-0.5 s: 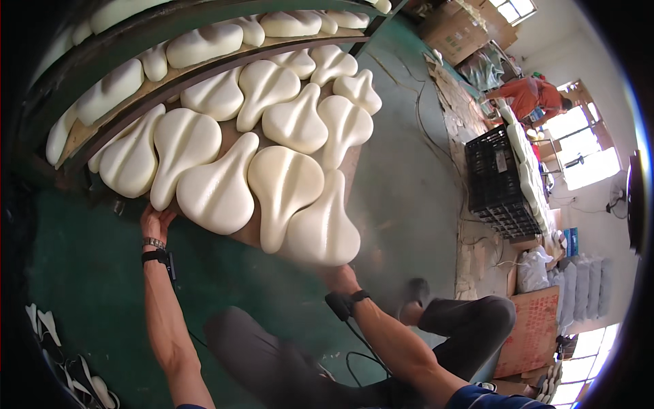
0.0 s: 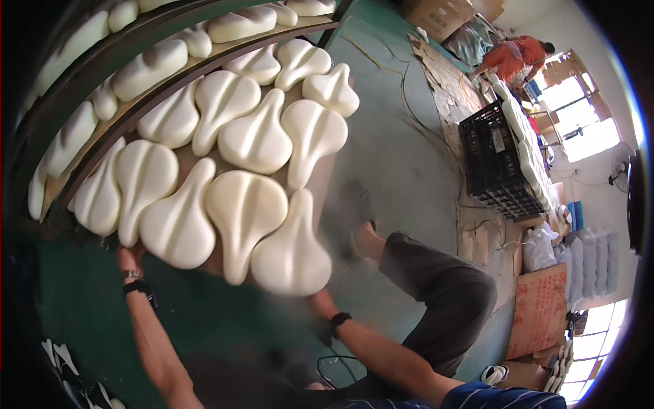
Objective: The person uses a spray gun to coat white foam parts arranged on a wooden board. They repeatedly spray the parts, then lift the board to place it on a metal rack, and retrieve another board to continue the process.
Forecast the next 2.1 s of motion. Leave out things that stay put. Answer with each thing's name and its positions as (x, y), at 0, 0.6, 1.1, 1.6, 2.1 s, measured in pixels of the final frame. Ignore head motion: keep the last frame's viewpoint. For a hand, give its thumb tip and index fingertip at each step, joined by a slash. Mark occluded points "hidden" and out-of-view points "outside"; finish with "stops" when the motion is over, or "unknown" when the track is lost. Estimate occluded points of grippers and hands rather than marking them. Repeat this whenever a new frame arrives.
wooden board with white foam saddles: (230, 164) (198, 148) (205, 104) (212, 102) (184, 124)
left hand: (123, 240)/(126, 231) (114, 238)/(115, 232) (163, 173)/(164, 176) (195, 182)/(194, 194) (235, 279)/(232, 287)
right hand: (293, 284)/(288, 278) (295, 238)/(289, 238) (322, 118)/(309, 124) (313, 68)/(304, 77) (294, 153)/(300, 152)

